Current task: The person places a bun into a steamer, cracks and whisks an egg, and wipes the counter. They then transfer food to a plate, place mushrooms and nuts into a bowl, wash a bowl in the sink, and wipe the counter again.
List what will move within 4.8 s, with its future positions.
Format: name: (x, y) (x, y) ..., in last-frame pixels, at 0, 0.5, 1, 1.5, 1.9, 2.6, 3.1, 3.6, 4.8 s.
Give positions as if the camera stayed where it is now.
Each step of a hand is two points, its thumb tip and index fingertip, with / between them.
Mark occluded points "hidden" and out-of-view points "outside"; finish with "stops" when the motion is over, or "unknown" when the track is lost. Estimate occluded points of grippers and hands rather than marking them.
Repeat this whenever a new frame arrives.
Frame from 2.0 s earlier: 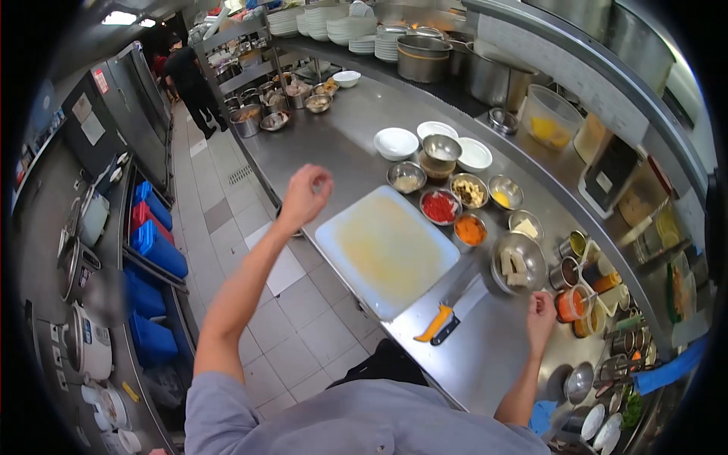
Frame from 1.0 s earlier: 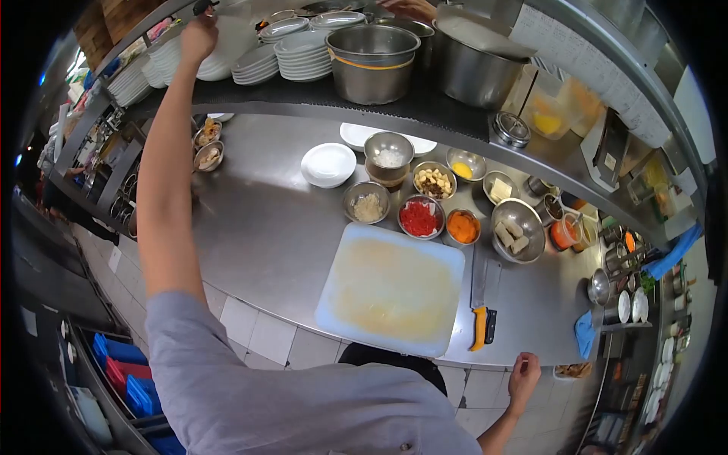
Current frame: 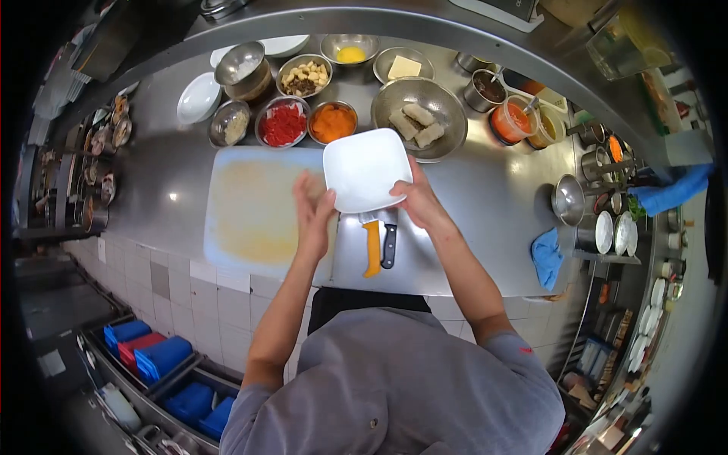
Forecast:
white square plate: (366, 171) (372, 170) (371, 169) (367, 168) (364, 179) (391, 186) (468, 244) (566, 305) (620, 380)
bunch of pale food rolls: (416, 124) (416, 124) (411, 119) (408, 126) (406, 134) (395, 188) (475, 249) (572, 313) (623, 380)
small blue wiping cloth: (547, 257) (547, 257) (547, 257) (547, 257) (547, 257) (547, 257) (547, 257) (565, 277) hidden
left hand: (337, 197)/(311, 173) (362, 200)/(346, 173) (361, 199)/(343, 173) (361, 199)/(340, 175) (356, 210)/(337, 184) (377, 217)/(361, 183) (440, 265)/(446, 226) (553, 319)/(565, 290) (619, 345)/(618, 341)
right hand: (390, 189)/(390, 154) (399, 131)/(411, 95) (403, 129)/(408, 96) (401, 140)/(404, 103) (401, 148)/(398, 110) (421, 177)/(416, 148) (548, 258)/(558, 251) (570, 294)/(581, 296) (613, 388)/(613, 386)

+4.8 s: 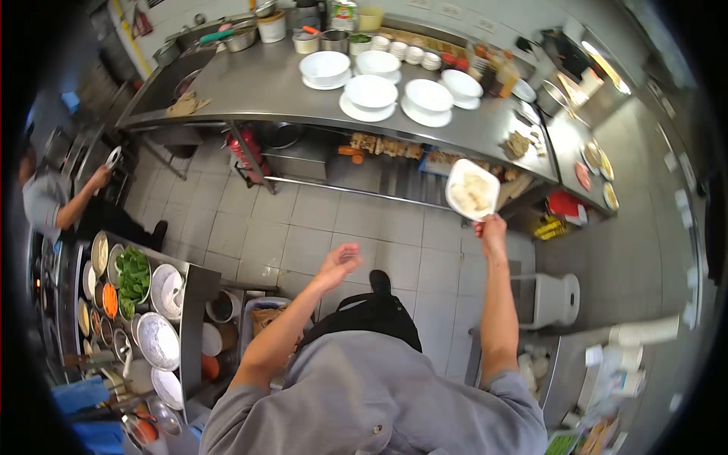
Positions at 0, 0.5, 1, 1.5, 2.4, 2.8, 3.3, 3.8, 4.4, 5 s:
white square plate: (472, 189) (491, 130) (488, 126) (488, 126) (488, 126) (488, 126) hidden hidden hidden hidden
bunch of pale food rolls: (473, 190) (492, 128) (488, 120) hidden hidden hidden hidden hidden hidden hidden
left hand: (360, 260)/(358, 247) (305, 307)/(299, 307) (300, 323)/(297, 323) (139, 363)/(132, 369) unknown
right hand: (485, 215)/(481, 214) (498, 146)/(496, 146) (471, 147)/(472, 150) (299, 157)/(295, 150) unknown

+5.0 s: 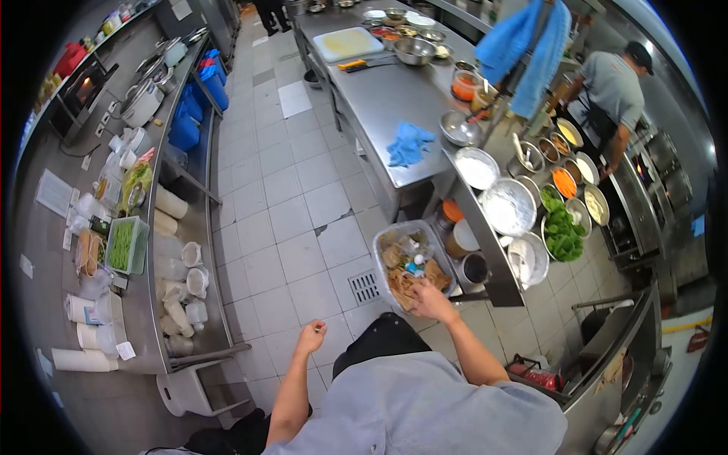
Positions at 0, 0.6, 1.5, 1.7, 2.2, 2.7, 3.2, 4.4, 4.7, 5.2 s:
small blue wiping cloth: (409, 144) (401, 117) (347, 46) (300, 57) (348, 20) (300, 31) (350, 43) (415, 150) (407, 149) (407, 149)
long blue hand towel: (521, 55) (521, 55) (521, 55) (521, 55) (521, 55) (521, 55) (521, 55) (521, 55) (521, 55) (486, 31)
left hand: (326, 329)/(323, 327) (260, 311)/(261, 313) (242, 148)/(242, 151) (244, 118)/(244, 121) (256, 98)/(255, 100) (261, 89)/(261, 91) (252, 96)/(251, 99) (293, 97)/(292, 99) (306, 86)/(307, 88) (396, 22)/(410, 23)
right hand: (412, 304)/(413, 289) (385, 124)/(399, 114) (340, 48)/(343, 41) (303, 56)/(303, 50) (345, 22)/(348, 17) (299, 30)/(303, 27) (346, 36)/(353, 39) (406, 145)/(410, 143) (447, 72)/(462, 77) (483, 32)/(490, 34)

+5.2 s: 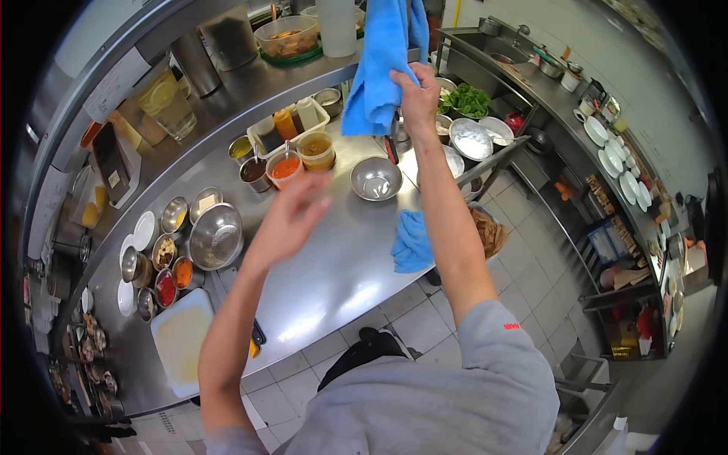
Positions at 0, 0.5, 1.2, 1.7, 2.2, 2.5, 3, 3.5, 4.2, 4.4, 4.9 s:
long blue hand towel: (381, 71) (381, 66) (391, 58) stops
left hand: (329, 202)/(326, 179) (379, 91)/(371, 88) (280, 421)/(284, 423) outside outside outside outside outside outside outside outside
right hand: (395, 73)/(400, 68) (380, 86)/(384, 77) (272, 374)/(266, 369) (204, 428)/(198, 423) (166, 438)/(163, 436) outside (173, 424)/(172, 424) (146, 431)/(147, 429) unknown

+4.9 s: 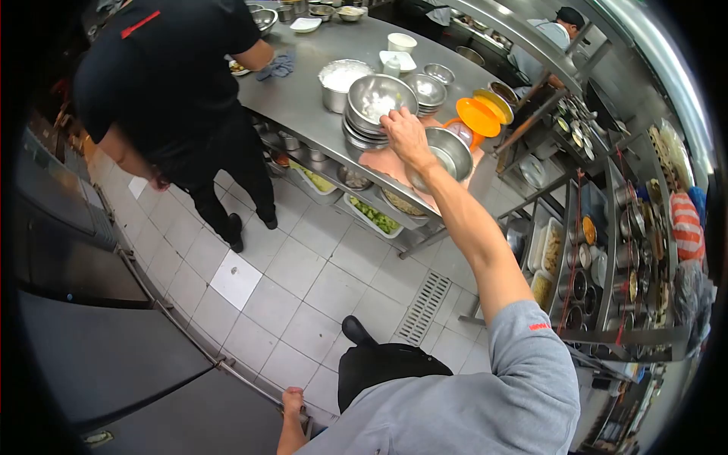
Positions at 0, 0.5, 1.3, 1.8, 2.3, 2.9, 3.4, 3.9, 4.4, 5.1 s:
steel mixing bowl: (382, 101) (530, 259) (566, 451) outside outside (608, 428) (613, 433) (623, 425) (637, 410) (659, 365)
left hand: (298, 391)/(301, 389) (308, 378)/(309, 378) (461, 383)/(459, 383) (549, 388)/(546, 386) (580, 403)/(578, 400) (590, 394)/(588, 392) (618, 407)/(617, 405) (611, 400)/(610, 400) (639, 396)/(638, 396) (658, 367)/(658, 367)
right hand: (387, 131)/(387, 126) (531, 303)/(533, 297) outside outside outside (603, 434)/(603, 433) (609, 436)/(609, 436) (619, 429)/(619, 429) (634, 415)/(634, 414) (658, 371)/(658, 371)

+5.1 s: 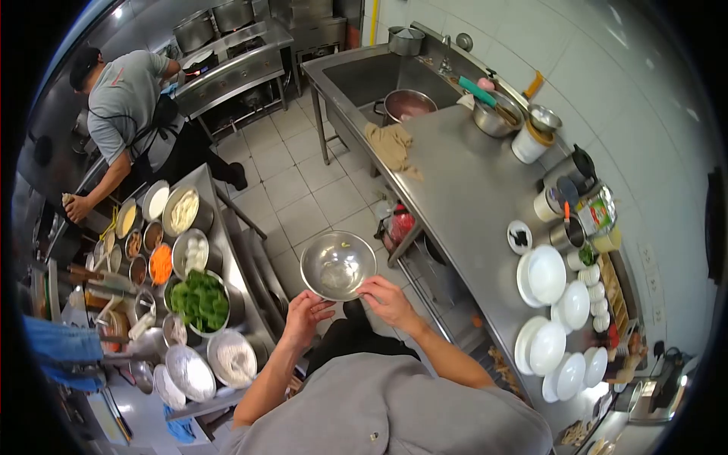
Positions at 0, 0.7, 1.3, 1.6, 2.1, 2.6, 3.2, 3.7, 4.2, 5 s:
steel mixing bowl: (338, 265) (349, 91) (402, 62) (420, 64) (426, 67) (418, 62) (423, 67) (426, 70) (429, 75) (393, 44)
left hand: (316, 294)/(321, 294) (333, 98)/(336, 101) (390, 64)/(391, 68) (411, 59)/(408, 63) (416, 72)/(410, 72) (407, 57)/(405, 61) (420, 80)/(425, 82) (441, 55)/(442, 56) (430, 63)/(432, 61) (381, 45)/(380, 44)
right hand: (366, 295)/(361, 290) (429, 81)/(439, 75) (434, 69)/(432, 63) (417, 80)/(415, 72) (412, 70)/(412, 69) (411, 72)/(417, 69) (429, 59)/(434, 56) (437, 72)/(442, 69) (442, 76)/(444, 76) (430, 58)/(428, 60)

